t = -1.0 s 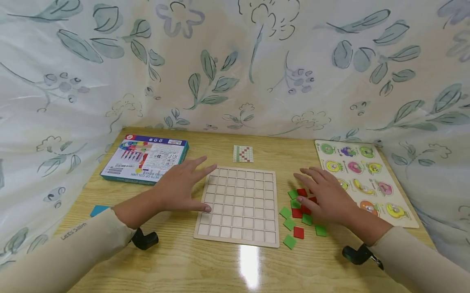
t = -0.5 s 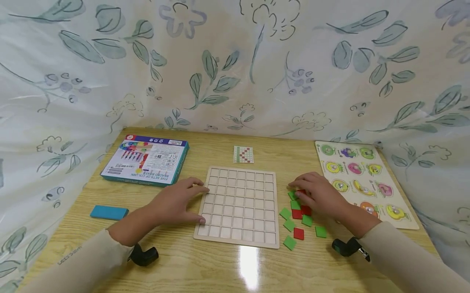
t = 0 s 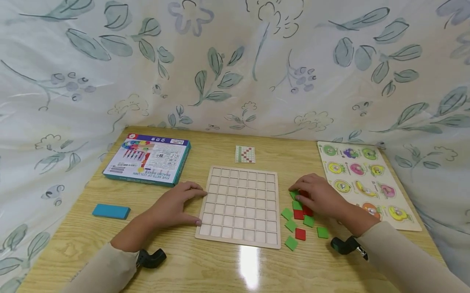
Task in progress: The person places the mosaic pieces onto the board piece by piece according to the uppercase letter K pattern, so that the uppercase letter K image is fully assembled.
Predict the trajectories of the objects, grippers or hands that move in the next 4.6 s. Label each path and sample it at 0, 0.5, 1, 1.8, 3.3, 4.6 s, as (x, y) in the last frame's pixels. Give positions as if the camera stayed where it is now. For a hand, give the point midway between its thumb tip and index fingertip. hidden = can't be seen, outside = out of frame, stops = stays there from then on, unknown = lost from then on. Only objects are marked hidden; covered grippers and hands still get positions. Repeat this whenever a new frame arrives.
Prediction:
green square mosaic tile: (294, 195) (294, 191) (284, 180) (254, 170) (224, 168) (224, 168)
right hand: (295, 195) (294, 191) (287, 177) (256, 166) (224, 169) (224, 169)

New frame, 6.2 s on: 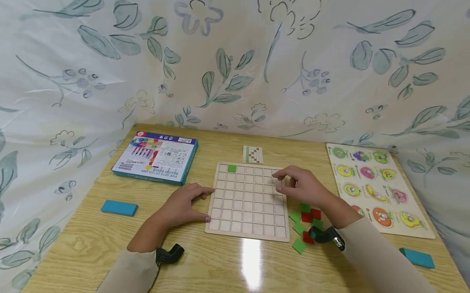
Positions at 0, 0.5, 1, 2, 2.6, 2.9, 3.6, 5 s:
green square mosaic tile: (295, 216) (295, 216) (295, 215) (295, 212) (278, 192) (264, 186) (240, 177) (230, 176)
right hand: (276, 183) (289, 203) (295, 217) (298, 211) (281, 190) (267, 182) (243, 174) (232, 178)

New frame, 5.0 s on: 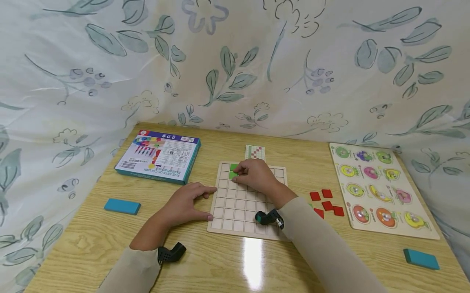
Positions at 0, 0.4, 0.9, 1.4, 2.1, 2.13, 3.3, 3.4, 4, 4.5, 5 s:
green square mosaic tile: hidden hidden hidden hidden hidden hidden (308, 204) (309, 203) (295, 199) (279, 194) (261, 189)
right hand: (234, 178) (234, 178) (243, 179) (262, 185) (300, 204) (301, 204) (310, 201) (310, 199) (297, 196) (279, 190) (261, 186)

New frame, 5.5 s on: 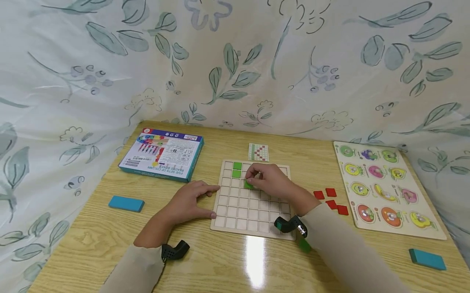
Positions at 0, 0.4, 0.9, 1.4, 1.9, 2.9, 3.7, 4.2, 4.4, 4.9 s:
green square mosaic tile: (249, 185) (238, 182) stops
right hand: (248, 180) (238, 178) (234, 179) (234, 184) (234, 184) (259, 196) (305, 222) (330, 228) (335, 231) (340, 237)

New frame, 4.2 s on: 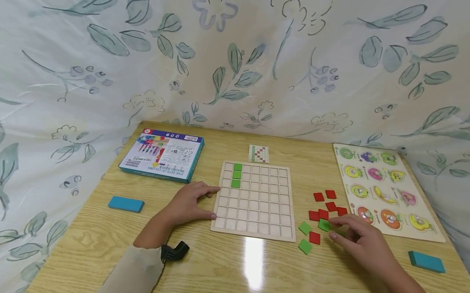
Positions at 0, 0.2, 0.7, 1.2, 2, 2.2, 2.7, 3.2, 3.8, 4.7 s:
green square mosaic tile: hidden (338, 235) (338, 237) (336, 235) (309, 217) (302, 211) (278, 203) (255, 200) (237, 193) (233, 192)
right hand: (331, 229) (336, 233) (341, 239) (341, 233) (314, 214) (307, 209) (281, 202) (259, 198) (240, 190) (236, 192)

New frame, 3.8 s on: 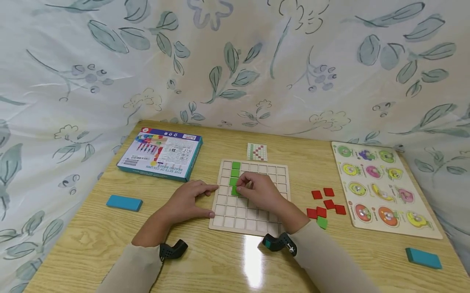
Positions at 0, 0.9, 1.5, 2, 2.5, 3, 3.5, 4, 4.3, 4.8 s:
right hand: (238, 189) (234, 191) (233, 194) (237, 192) (252, 200) (277, 211) (305, 220) (324, 224) stops

